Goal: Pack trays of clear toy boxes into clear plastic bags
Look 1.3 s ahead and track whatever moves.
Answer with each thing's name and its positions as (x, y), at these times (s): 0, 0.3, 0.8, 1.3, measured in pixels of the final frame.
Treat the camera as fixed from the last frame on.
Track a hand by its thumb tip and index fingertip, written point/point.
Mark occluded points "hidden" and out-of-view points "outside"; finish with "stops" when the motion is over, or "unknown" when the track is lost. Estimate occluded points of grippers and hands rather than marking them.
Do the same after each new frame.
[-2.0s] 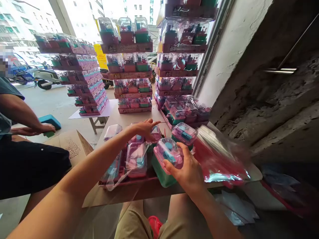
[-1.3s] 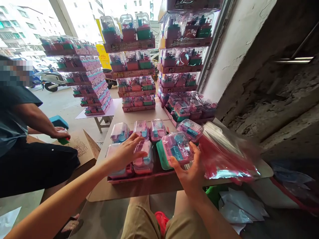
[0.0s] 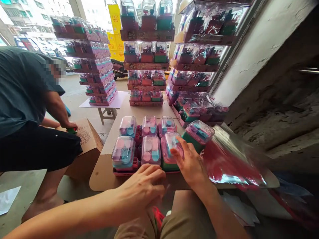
clear plastic bag: (150, 193) (160, 180) (158, 174) (159, 174)
left hand: (162, 196)/(161, 199) (155, 181)/(159, 182) (154, 180)/(155, 185) (157, 175)/(156, 181)
right hand: (170, 148)/(175, 137) (163, 142)/(159, 134) (165, 145)/(161, 143) (165, 140)/(163, 137)

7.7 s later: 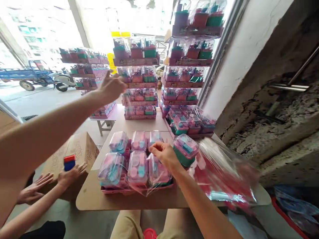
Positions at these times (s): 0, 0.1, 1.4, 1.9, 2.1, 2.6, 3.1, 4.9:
clear-lidded toy box with green base: (185, 149) (185, 149) (185, 149) (185, 149) (185, 149) (185, 149) (185, 149) (149, 121)
clear plastic bag: (137, 139) (139, 139) (65, 191) (57, 171) (61, 153) (129, 145) (146, 151) (149, 160)
left hand: (130, 87)/(128, 91) (136, 88)/(134, 92) (52, 167)/(52, 175) unknown
right hand: (148, 148)/(150, 153) (152, 146)/(155, 152) (153, 189)/(146, 165) (156, 180)/(148, 179) (154, 175)/(146, 175) (162, 186)/(159, 188) (155, 193)/(152, 190) (150, 119)/(154, 102)

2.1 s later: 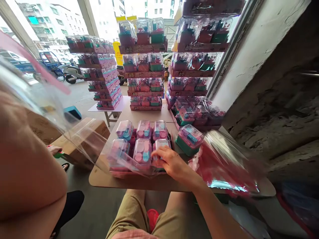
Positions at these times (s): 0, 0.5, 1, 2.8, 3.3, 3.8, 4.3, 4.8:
clear-lidded toy box with green base: (189, 140) (189, 140) (189, 140) (154, 109) (159, 120) stops
clear plastic bag: (75, 136) (135, 132) (151, 140) (154, 148) (147, 153) (158, 161) (155, 164) (153, 168)
right hand: (158, 160)/(150, 160) (165, 169)/(162, 171) (159, 175)/(155, 172) (155, 107)/(159, 90) (175, 114)/(178, 105) (169, 165)/(163, 166) (169, 185)/(170, 191) (164, 203)/(166, 208)

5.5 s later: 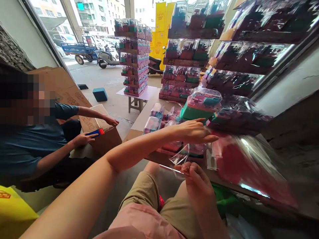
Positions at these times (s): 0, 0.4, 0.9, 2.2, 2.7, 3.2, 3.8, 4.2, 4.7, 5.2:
clear plastic bag: (182, 153) (183, 144) (175, 145) (179, 148) (178, 149) (176, 149) (177, 148) (178, 148) (176, 149) (175, 148)
left hand: (218, 139)/(204, 141) (163, 132)/(167, 124) (168, 185)/(175, 172) (199, 188)/(190, 189) (198, 187)/(187, 189) (193, 186)/(184, 183) (192, 188)/(186, 183) (192, 186)/(187, 181) (193, 186)/(191, 189) (191, 187)/(187, 184)
right hand: (193, 170)/(190, 174) (208, 174)/(205, 181) (201, 189)/(200, 182) (203, 190)/(197, 188) (199, 192)/(195, 196) (196, 190)/(194, 195) (196, 189)/(195, 195) (196, 179)/(195, 183) (197, 181)/(196, 185) (194, 181)/(195, 185)

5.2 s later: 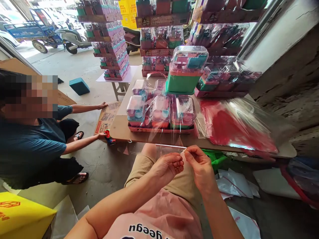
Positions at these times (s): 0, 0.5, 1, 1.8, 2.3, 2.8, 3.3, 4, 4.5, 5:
left hand: (183, 158)/(179, 156) (178, 160)/(175, 151) (182, 153)/(178, 157) (184, 155)/(177, 159) (185, 155)/(178, 158) (185, 151)/(180, 153) (183, 150)/(179, 154) (182, 152)/(180, 156) (179, 153)/(181, 151) (180, 157)/(178, 152)
right hand: (185, 152)/(186, 156) (184, 151)/(185, 154) (188, 153)/(185, 157) (184, 160)/(182, 158) (182, 157)/(182, 161) (182, 157)/(183, 164) (185, 159)/(183, 156) (184, 161)/(182, 166) (179, 158)/(179, 158) (181, 163)/(180, 158)

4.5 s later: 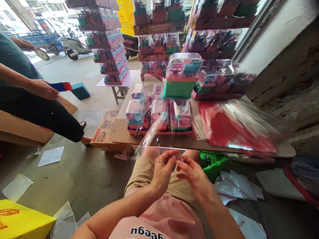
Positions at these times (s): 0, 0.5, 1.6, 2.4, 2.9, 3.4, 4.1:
clear plastic bag: (162, 127) (162, 128) (163, 116) (156, 119) (157, 118) (158, 124) (160, 134)
left hand: (178, 155)/(180, 153) (178, 159)/(176, 154) (133, 88)/(136, 105) (138, 87)/(140, 91) (138, 98)/(134, 91) (170, 160)/(191, 144) (131, 136)/(132, 142)
right hand: (178, 160)/(178, 160) (180, 165)/(179, 160) (206, 132)/(206, 129) (181, 67)/(186, 56) (187, 81)/(187, 76) unknown

